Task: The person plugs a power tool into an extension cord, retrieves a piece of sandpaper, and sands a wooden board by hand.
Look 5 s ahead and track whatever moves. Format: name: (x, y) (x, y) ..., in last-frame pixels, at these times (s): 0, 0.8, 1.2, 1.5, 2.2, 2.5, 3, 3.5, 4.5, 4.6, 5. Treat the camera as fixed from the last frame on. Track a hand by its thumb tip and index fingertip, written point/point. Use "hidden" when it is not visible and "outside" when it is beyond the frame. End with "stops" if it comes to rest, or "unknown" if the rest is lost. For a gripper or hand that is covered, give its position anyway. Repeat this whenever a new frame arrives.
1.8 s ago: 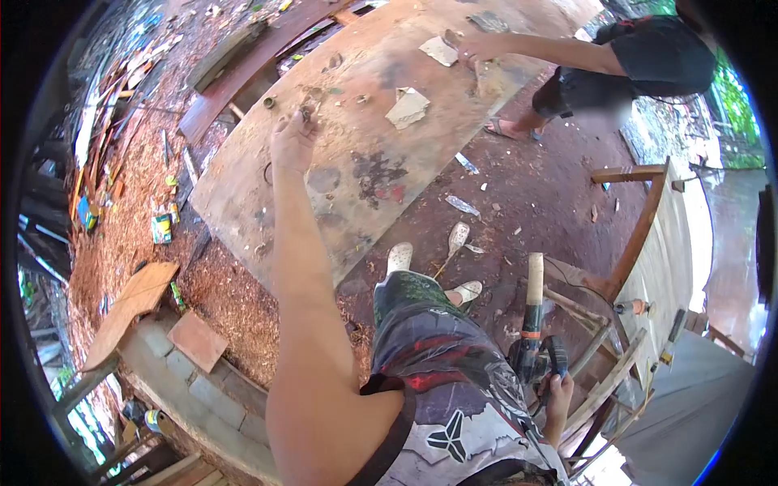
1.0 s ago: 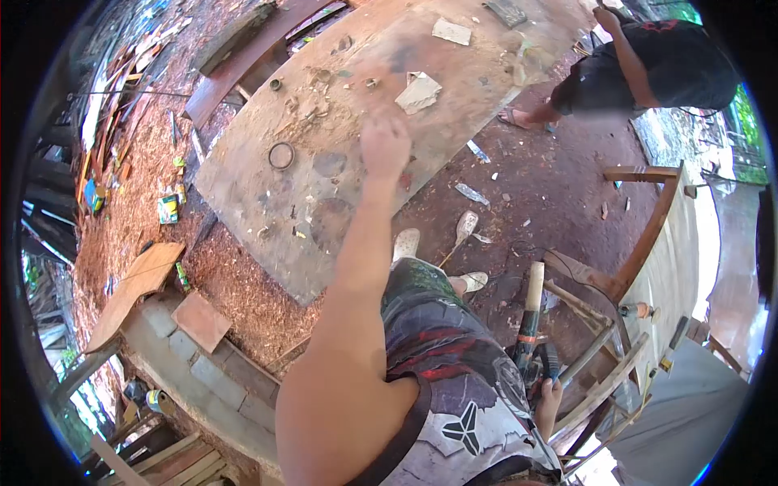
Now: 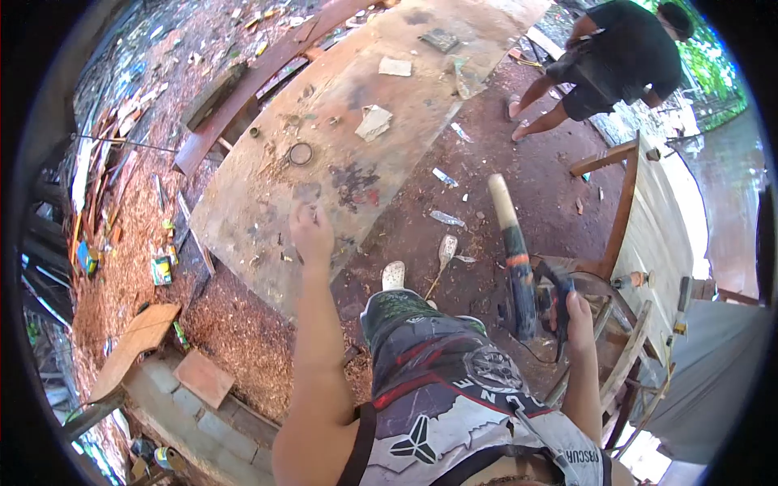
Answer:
black and orange electric blower: (523, 286) (530, 316) (488, 338) (456, 357) (409, 363) (384, 333) (423, 281) (521, 233) (562, 67) (561, 57) (572, 38)
left hand: (318, 206)/(304, 199) (386, 306)/(373, 297) (342, 352)/(330, 352) (295, 333)/(289, 336) (326, 297)/(315, 295) (294, 287)/(286, 286) (325, 253)/(317, 257) (383, 163)/(378, 165) (448, 60)/(444, 65) (466, 39)/(465, 43) (499, 29)/(497, 30)
right hand: (575, 287)/(556, 297) (570, 307)/(556, 316) (525, 314)/(515, 326) (487, 328)/(483, 339) (439, 338)/(452, 348) (417, 321)/(427, 333) (483, 255)/(468, 279) (566, 228)/(554, 243) (584, 63)/(579, 75) (581, 53)/(577, 64) (588, 35)/(583, 44)

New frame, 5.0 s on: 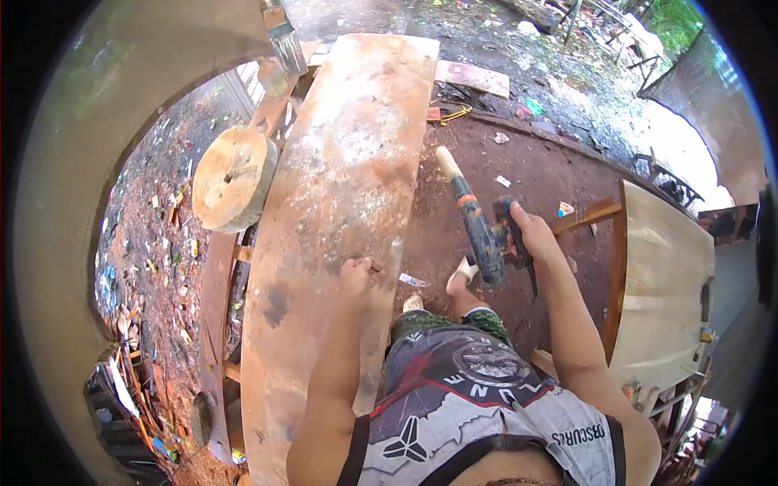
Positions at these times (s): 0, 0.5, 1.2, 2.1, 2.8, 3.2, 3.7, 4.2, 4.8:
black and orange electric blower: (483, 234) (492, 127) (486, 86) (514, 77) (511, 76) (519, 74) hidden hidden (568, 205)
open green cardboard carton: (286, 46) (286, 46) (286, 46) (286, 46) (286, 46) (291, 51) hidden hidden (525, 43)
clear plastic container of yellowish liquid: (275, 78) (275, 78) (275, 78) (276, 80) (273, 19) hidden hidden hidden (524, 27)
left hand: (369, 256)/(368, 257) (415, 175)/(413, 175) (338, 91)/(341, 92) (264, 64)/(257, 69) outside/(247, 10) (288, 17)/(281, 21) unknown
right hand: (513, 200)/(507, 225) (517, 99)/(513, 120) (501, 68)/(506, 79) (537, 61)/(535, 73) (536, 61)/(531, 75) (545, 70)/(540, 81) unknown

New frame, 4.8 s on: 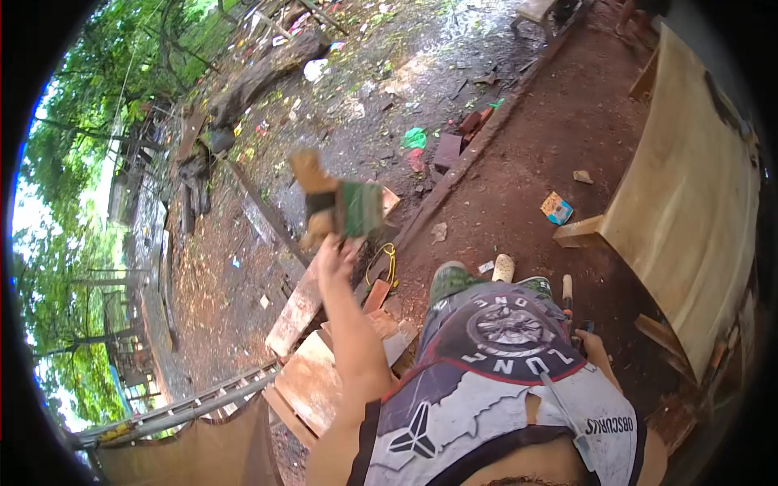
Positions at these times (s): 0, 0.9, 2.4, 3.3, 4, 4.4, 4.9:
black and orange electric blower: (569, 318) hidden (615, 71) (609, 63) (591, 75) (552, 95) (583, 51)
open green cardboard carton: (344, 207) (505, 18) outside outside outside hidden hidden
clear plastic container of yellowish liquid: (321, 221) (492, 15) outside outside hidden hidden hidden
left hand: (336, 232)/(341, 231) (494, 28)/(495, 31) outside outside/(548, 1) (635, 51)/(631, 52) (687, 79)/(686, 82) (712, 131)/(713, 134)
right hand: (575, 329)/(573, 334) (538, 210)/(538, 225) (620, 67)/(624, 70) (613, 57)/(617, 63) (584, 67)/(585, 81) (542, 81)/(539, 84) (576, 39)/(569, 37)

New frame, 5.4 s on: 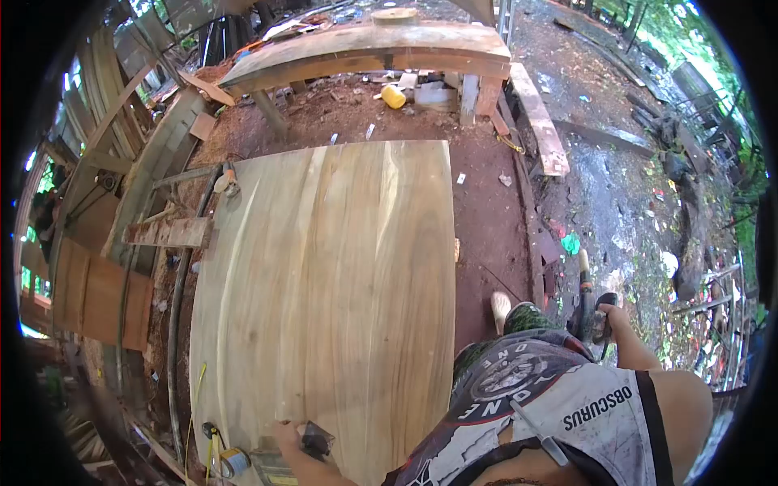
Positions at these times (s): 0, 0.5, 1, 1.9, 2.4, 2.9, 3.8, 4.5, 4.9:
black and orange electric blower: (588, 310) (562, 217) (534, 155) (508, 75) (467, 48) (461, 38) (483, 44) (502, 61) (500, 59)
dark gray sandpaper piece: (316, 440) (367, 336) (410, 249) (386, 75) (389, 41) (398, 47) (408, 50) (439, 41) (441, 43)
left hand: (302, 420)/(286, 419) (359, 346)/(346, 355) (420, 250)/(406, 266) (378, 77)/(374, 80) (383, 42)/(380, 47) (395, 49)/(389, 53) (406, 53)/(401, 57) (441, 48)/(441, 46) (440, 46)/(438, 44)
right hand: (600, 302)/(600, 308) (568, 218)/(571, 226) (550, 145)/(553, 151) (522, 68)/(520, 76) (479, 40)/(481, 50) (472, 28)/(474, 40) (494, 36)/(497, 47) (515, 53)/(517, 64) (513, 49)/(516, 62)

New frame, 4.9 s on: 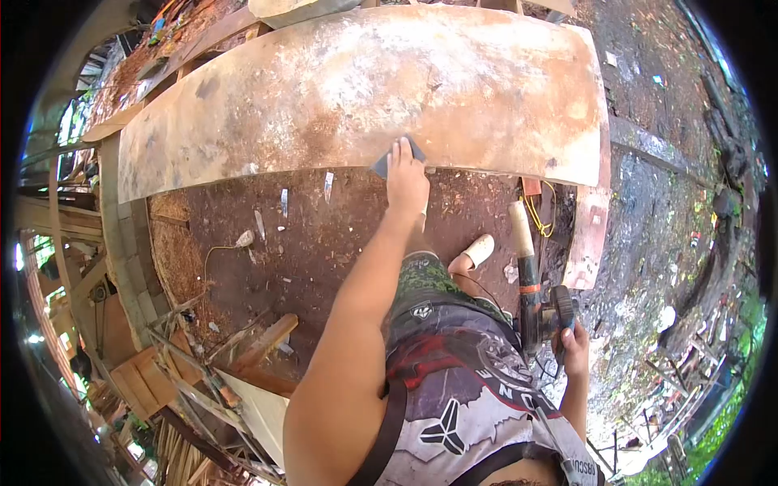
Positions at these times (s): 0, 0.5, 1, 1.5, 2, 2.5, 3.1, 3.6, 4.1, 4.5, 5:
black and orange electric blower: (532, 306) (528, 308) (524, 306) (545, 333) (546, 332) (553, 299) (552, 246) (562, 243) (551, 303) (540, 328) (531, 315)
dark gray sandpaper piece: (399, 158) (325, 148) (409, 155) (544, 185) (569, 154) (572, 113) (578, 56) (577, 75) (568, 166) (571, 177) (546, 77)
left hand: (402, 152)/(395, 135) (353, 151)/(353, 153) (424, 166)/(420, 161) (548, 200)/(548, 191) (576, 175)/(578, 166) (588, 134)/(585, 127) (586, 71)/(589, 63) (592, 68)/(591, 66) (578, 173)/(584, 173) (580, 191)/(584, 185) (562, 98)/(560, 95)
right hand: (568, 328)/(559, 323) (563, 329)/(554, 322) (561, 327)/(549, 324) (567, 360)/(556, 356) (563, 361)/(549, 356) (572, 337)/(555, 333) (569, 277)/(558, 279) (583, 276)/(570, 282) (568, 331)/(555, 336) (558, 359)/(545, 360) (557, 343)/(545, 342)

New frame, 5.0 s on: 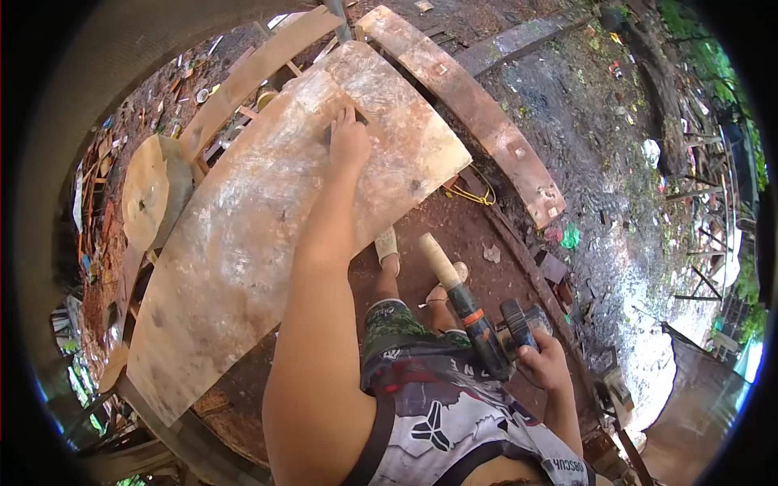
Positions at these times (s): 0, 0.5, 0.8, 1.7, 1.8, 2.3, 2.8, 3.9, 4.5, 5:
black and orange electric blower: (485, 337) (471, 310) (459, 291) (500, 315) (506, 326) (492, 351) (478, 349) (433, 290) (470, 355) (471, 363)
dark gray sandpaper piece: (345, 124) (337, 98) (324, 93) (407, 221) (396, 237) (366, 215) (371, 220) (286, 98) (359, 249) (366, 252)
left hand: (372, 127)/(371, 122) (357, 103)/(352, 87) (341, 90)/(334, 75) (432, 231)/(427, 226) (426, 243)/(421, 239) (396, 218)/(389, 215) (374, 211)/(366, 190) (309, 95)/(311, 89) (379, 253)/(377, 248) (387, 253)/(383, 252)
right hand: (523, 345)/(519, 342) (509, 318)/(508, 320) (497, 302)/(499, 302) (541, 325)/(538, 331) (546, 336)/(542, 340) (528, 360)/(527, 358) (511, 349)/(513, 346) (472, 296)/(475, 308) (508, 352)/(509, 351) (506, 364)/(512, 358)

